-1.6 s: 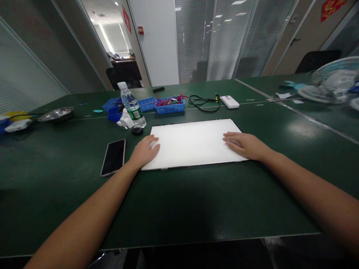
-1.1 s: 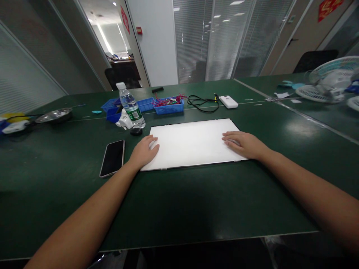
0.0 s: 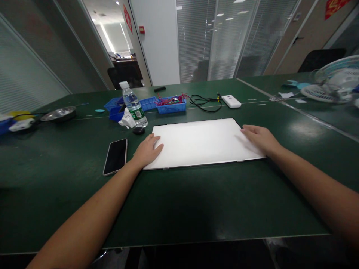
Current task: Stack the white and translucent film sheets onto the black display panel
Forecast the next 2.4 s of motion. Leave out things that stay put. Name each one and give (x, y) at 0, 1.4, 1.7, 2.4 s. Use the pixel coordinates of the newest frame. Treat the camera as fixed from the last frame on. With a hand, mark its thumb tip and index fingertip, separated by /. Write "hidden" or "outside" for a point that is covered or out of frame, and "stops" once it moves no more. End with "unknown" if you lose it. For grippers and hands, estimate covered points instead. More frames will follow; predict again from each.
left hand: (162, 145)/(159, 138) (161, 144)/(159, 138) (161, 145)/(160, 137) (185, 163)/(190, 158)

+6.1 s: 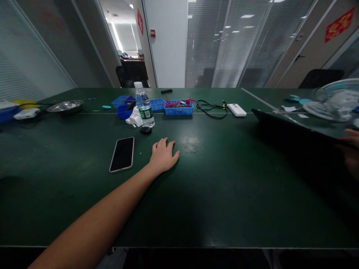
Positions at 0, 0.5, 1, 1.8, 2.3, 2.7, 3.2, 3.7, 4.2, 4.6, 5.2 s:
translucent grey film sheet: hidden hidden (291, 160) (291, 160) (291, 160) (285, 154) (223, 152) (208, 155) (211, 154) stops
glossy white sheet: hidden (313, 151) (313, 151) (313, 151) (317, 151) (334, 157) stops
left hand: (178, 151)/(174, 142) (178, 151)/(173, 142) (167, 140)/(170, 142) (178, 153)/(181, 144) (176, 150)/(178, 143) (174, 148)/(175, 142) (169, 139)/(170, 137) (172, 149)/(171, 141) (170, 147)/(170, 144) (171, 149)/(172, 144) (172, 149)/(173, 143)

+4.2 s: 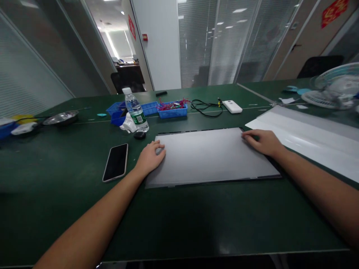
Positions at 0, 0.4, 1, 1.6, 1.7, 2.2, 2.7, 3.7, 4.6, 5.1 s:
translucent frosted film sheet: (309, 137) (309, 137) (309, 137) (323, 144) (323, 145) (322, 145) (322, 150) (258, 149) (224, 159) (218, 158)
right hand: (246, 137)/(242, 137) (259, 133)/(254, 131) (265, 133)/(276, 134) (265, 133)/(282, 133) (265, 133)/(282, 134) (265, 134)/(279, 136) (276, 131)/(277, 135) (242, 151)/(243, 152) (226, 172)/(233, 176) (222, 176)/(222, 174)

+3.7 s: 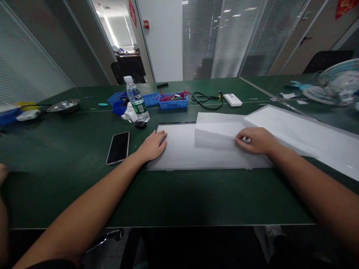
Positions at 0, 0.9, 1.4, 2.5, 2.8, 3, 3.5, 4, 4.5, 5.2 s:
translucent frosted film sheet: (250, 135) (218, 141) (213, 142) (207, 144) (204, 145) stops
right hand: (238, 141)/(238, 142) (221, 158)/(226, 162) (216, 161)/(217, 161) (232, 138)/(229, 134) (233, 137)/(229, 134) (233, 137)/(229, 134) (233, 136)/(230, 133) (232, 138)/(230, 130) (232, 137)/(231, 131) (232, 136)/(234, 132)

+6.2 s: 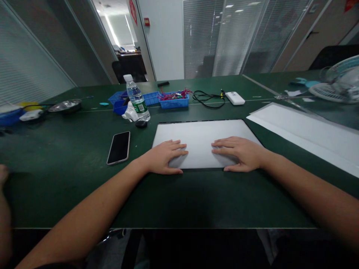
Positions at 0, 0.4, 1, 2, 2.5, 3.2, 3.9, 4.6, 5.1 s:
translucent whitish film sheet: (309, 133) (309, 133) (309, 133) (309, 133) (315, 137) (253, 134) (233, 137) (206, 142) (207, 143)
left hand: (180, 174)/(189, 154) (181, 172)/(188, 154) (181, 171)/(188, 153) (182, 165)/(187, 153) (181, 165)/(187, 153) (182, 158)/(185, 151) (183, 154)/(189, 147) (162, 145)/(163, 149) (159, 145)/(162, 147)
right hand: (224, 169)/(211, 153) (224, 165)/(212, 154) (223, 164)/(212, 153) (263, 123)/(269, 118) (271, 127)/(273, 127) (239, 138)/(238, 137) (227, 148)/(225, 148) (238, 144)/(232, 143) (244, 131)/(245, 128)

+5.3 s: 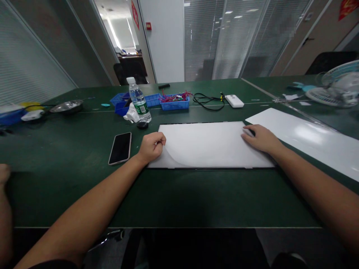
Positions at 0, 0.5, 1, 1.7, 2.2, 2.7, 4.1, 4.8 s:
glossy white sheet: (306, 137) (306, 137) (306, 137) (306, 137) (306, 137) (306, 137) (309, 142) (280, 135)
left hand: (160, 145)/(163, 147) (158, 143)/(162, 146) (153, 135)/(158, 141) (132, 121)/(150, 133) (170, 144)/(169, 136) stops
right hand: (241, 134)/(242, 129) (240, 136)/(238, 130) (239, 136)/(238, 130) (239, 136)/(237, 130) (239, 136)/(238, 130) (263, 128)/(273, 123) (261, 126)/(269, 127) (247, 125)/(252, 117)

